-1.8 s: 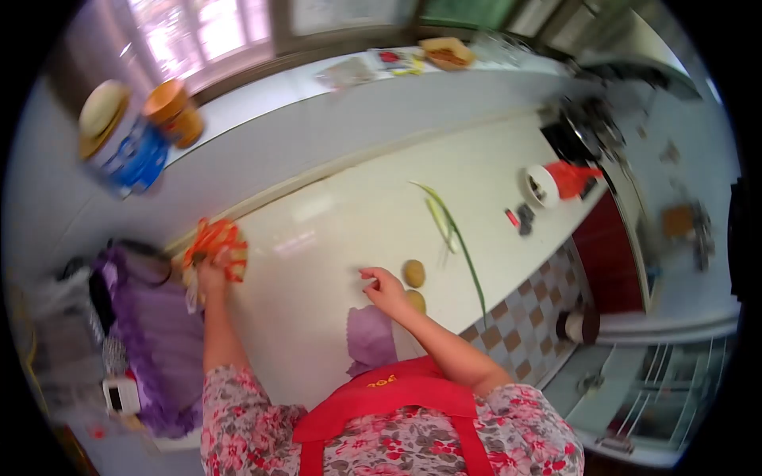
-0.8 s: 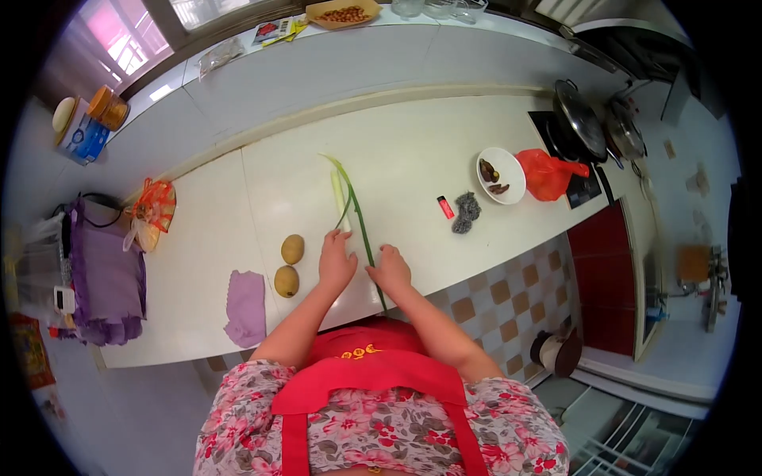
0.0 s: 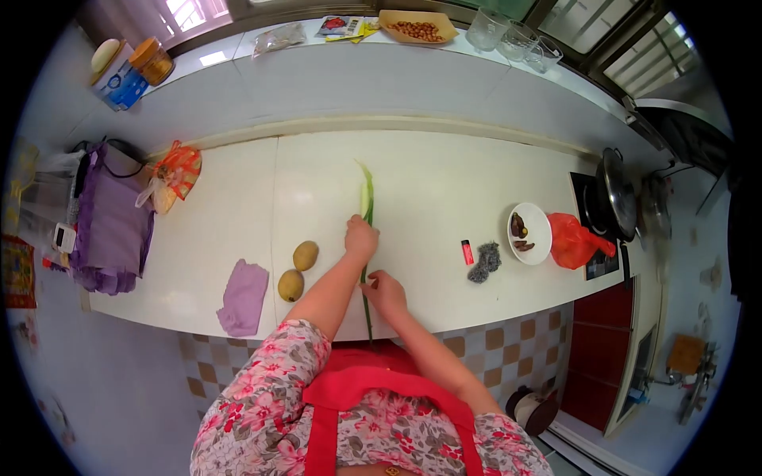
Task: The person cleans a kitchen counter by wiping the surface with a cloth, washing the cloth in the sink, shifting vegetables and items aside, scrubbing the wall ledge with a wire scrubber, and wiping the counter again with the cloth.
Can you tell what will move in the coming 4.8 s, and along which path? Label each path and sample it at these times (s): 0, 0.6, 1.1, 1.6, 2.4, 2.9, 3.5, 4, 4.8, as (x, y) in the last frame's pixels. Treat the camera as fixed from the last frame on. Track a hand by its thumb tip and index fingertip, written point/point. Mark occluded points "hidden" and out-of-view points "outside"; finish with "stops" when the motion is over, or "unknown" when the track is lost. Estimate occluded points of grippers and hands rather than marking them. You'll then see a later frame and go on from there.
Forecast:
bunch of green onions: (367, 220) (224, 190) (158, 242) (157, 261) stops
potato: (306, 255) (306, 255) (306, 255) (306, 254) (254, 231) (173, 209) stops
potato: (290, 284) (290, 284) (290, 284) (290, 284) (192, 248) (165, 227) stops
purple cloth: (243, 297) (243, 297) (243, 297) (243, 297) (243, 297) (243, 297) (248, 298) (351, 283) (348, 280)
white bowl with food: (529, 233) (529, 233) (529, 233) (529, 233) (529, 233) (529, 233) (529, 233) (529, 233) (438, 203)
left hand: (374, 231)/(360, 223) (219, 219)/(209, 202) (156, 258)/(151, 249) (256, 283)/(250, 256) (198, 259)/(181, 241) (166, 237)/(153, 218) (233, 298)/(232, 278) (359, 285)/(363, 271) (366, 251)/(365, 242)
right hand: (364, 284)/(372, 278) (295, 255)/(291, 260) (236, 263)/(239, 264) (303, 254)/(322, 255) (245, 234)/(260, 229) (166, 215)/(181, 205) (292, 255)/(297, 248) (484, 270)/(483, 269) (444, 239)/(439, 244)

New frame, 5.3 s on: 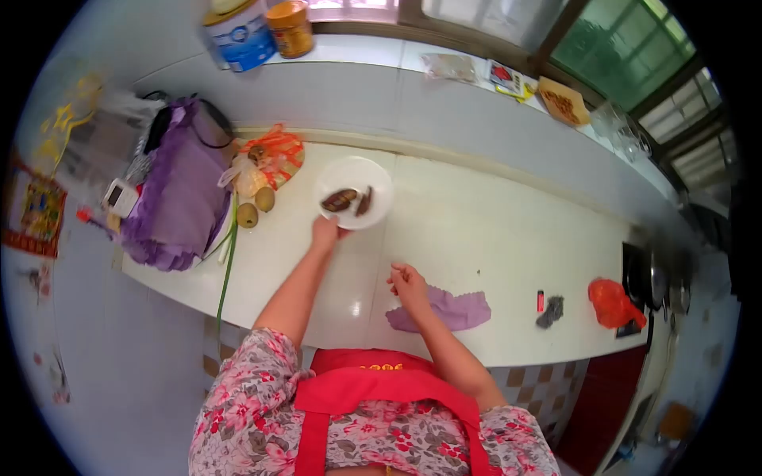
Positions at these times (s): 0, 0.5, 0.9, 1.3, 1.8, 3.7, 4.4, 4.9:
purple cloth: (448, 309) (448, 309) (448, 309) (455, 310) (495, 309) (511, 313) stops
white bowl with food: (354, 192) (317, 158) stops
red lighter: (539, 301) (539, 301) (539, 301) (540, 299) (549, 297) (636, 149) stops
red plastic bag: (613, 303) (613, 303) (613, 303) (613, 303) (613, 303) (608, 291) (374, 273) (236, 176)
left hand: (337, 218)/(343, 217) (304, 176)/(310, 180) (360, 231)/(358, 226) (463, 328)/(470, 314) (507, 318)/(507, 313) (587, 308)/(589, 298) (354, 276)/(355, 264) (208, 188)/(209, 176)
right hand: (396, 269)/(392, 270) (452, 307)/(453, 302) (509, 316)/(509, 313) (544, 308)/(545, 305) (558, 300)/(553, 301) (624, 286)/(621, 283) (406, 304)/(404, 278) (376, 309)/(374, 288)

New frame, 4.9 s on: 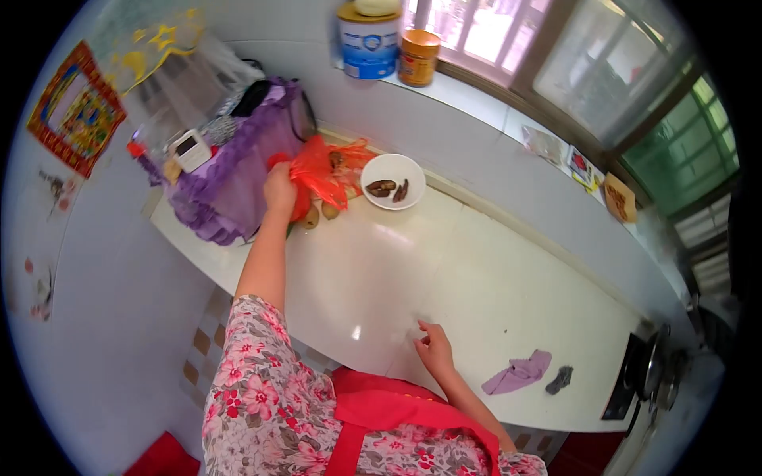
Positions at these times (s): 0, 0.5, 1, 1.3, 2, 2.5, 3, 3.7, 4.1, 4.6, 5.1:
purple cloth: (518, 372) (518, 372) (527, 372) (516, 363) (499, 352) (485, 339) (470, 332) (477, 319) (486, 341) (488, 352) (517, 353)
steel wire scrubber: (560, 380) (560, 380) (563, 375) (564, 370) (542, 316) (515, 311) (501, 276) (549, 300) (564, 324) (572, 364) (575, 352)
left hand: (288, 178)/(293, 166) (345, 214)/(332, 186) (523, 386)/(537, 376) (524, 384)/(535, 372) (513, 362)/(511, 361) (496, 343)/(496, 341) (481, 331)/(481, 331) (504, 323)/(501, 312) (513, 338)/(512, 335) (524, 353)/(526, 345) (550, 357)/(548, 356)
right hand: (416, 342)/(420, 322) (464, 350)/(470, 336) (561, 382)/(572, 377) (573, 384)/(579, 374) (553, 332)/(553, 324) (532, 317)/(529, 309) (512, 289)/(507, 283) (553, 311)/(551, 304) (570, 331)/(569, 326) (578, 364)/(576, 363) (583, 364)/(587, 356)

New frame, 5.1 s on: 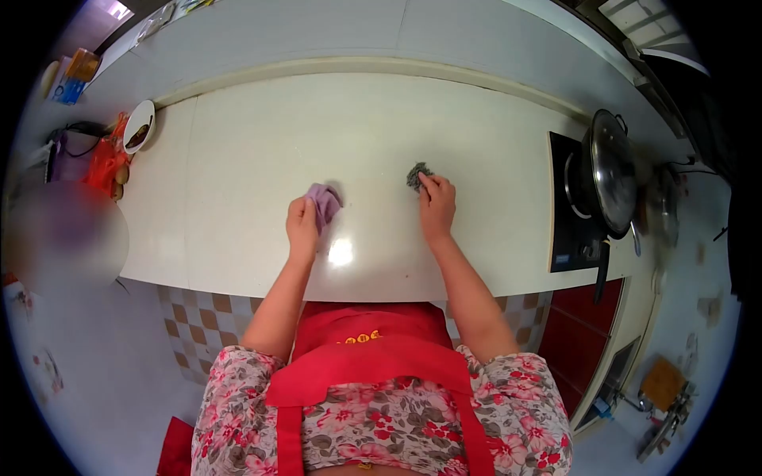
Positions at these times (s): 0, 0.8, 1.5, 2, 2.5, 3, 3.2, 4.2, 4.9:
purple cloth: (321, 206) (351, 212) (389, 209) (405, 203) (405, 204) (412, 203) stops
steel wire scrubber: (419, 176) (467, 225) (507, 225) (543, 173) (537, 142) (499, 191) (525, 263) (594, 369) (623, 370)
left hand: (309, 199)/(317, 198) (363, 219)/(365, 229) (416, 222)/(415, 205) (432, 207)/(431, 194) (428, 204)/(428, 194) (450, 201)/(449, 187) (513, 245)/(516, 242) (600, 369)/(600, 367) (628, 367)/(625, 368)
right hand: (421, 190)/(418, 176) (464, 230)/(468, 225) (512, 233)/(515, 224) (539, 181)/(542, 170) (534, 148)/(535, 143) (507, 189)/(501, 176) (535, 263)/(529, 247) (593, 371)/(595, 366) (615, 385)/(615, 383)

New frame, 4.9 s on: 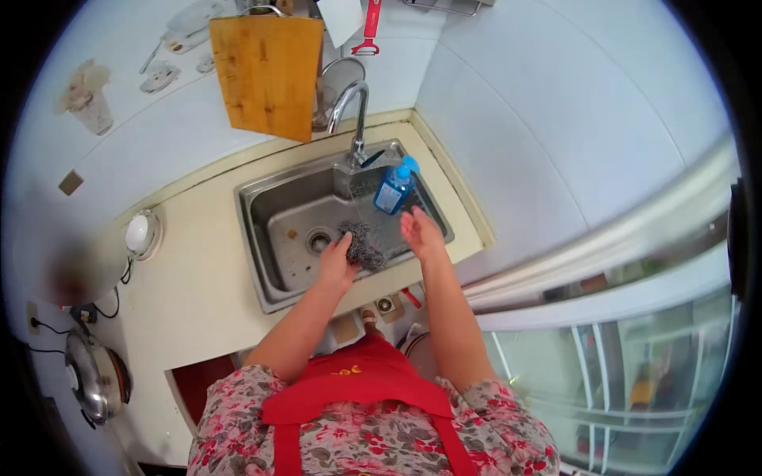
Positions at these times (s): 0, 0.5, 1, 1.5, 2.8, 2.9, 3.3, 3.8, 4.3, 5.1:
steel wire scrubber: (360, 245) (381, 191) (359, 192) (338, 192) (312, 189) (325, 202) (361, 236) outside outside outside
left hand: (347, 233)/(354, 232) (373, 182)/(374, 187) (363, 183)/(366, 185) (328, 190)/(329, 188) (292, 196)/(305, 198) (297, 224)/(300, 220) (326, 254)/(316, 247) outside outside unknown
right hand: (416, 209)/(410, 208) (410, 159)/(405, 161) (365, 184)/(364, 173) (367, 162)/(372, 153) (319, 196)/(304, 185) (329, 215)/(317, 213) (359, 225)/(351, 221) outside outside outside

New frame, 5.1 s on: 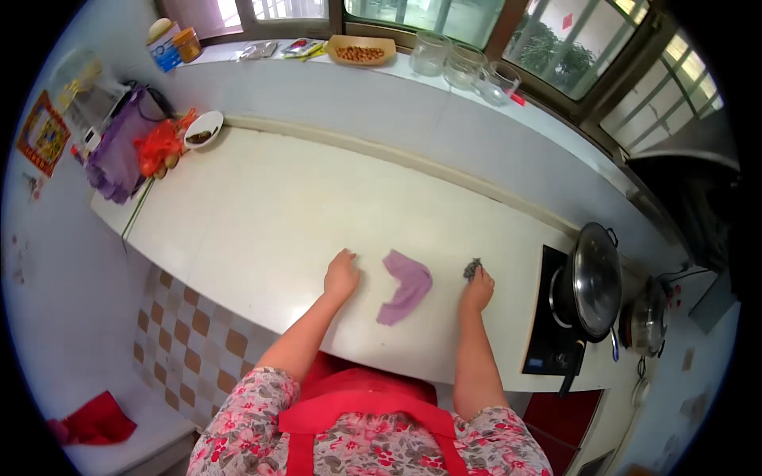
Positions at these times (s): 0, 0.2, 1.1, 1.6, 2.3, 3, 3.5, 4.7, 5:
steel wire scrubber: (473, 269) (390, 217) (404, 131) (353, 121) (334, 113) (343, 99) (360, 102) (411, 150) (388, 130)
left hand: (356, 271)/(353, 254) (327, 246)/(322, 221) unknown
right hand: (472, 276)/(476, 266) (398, 225)/(397, 214) (398, 140)/(400, 131) (365, 124)/(368, 123) (331, 113)/(334, 111) (348, 101)/(350, 94) (367, 105)/(367, 98) (411, 150)/(409, 144) (399, 134)/(399, 125)

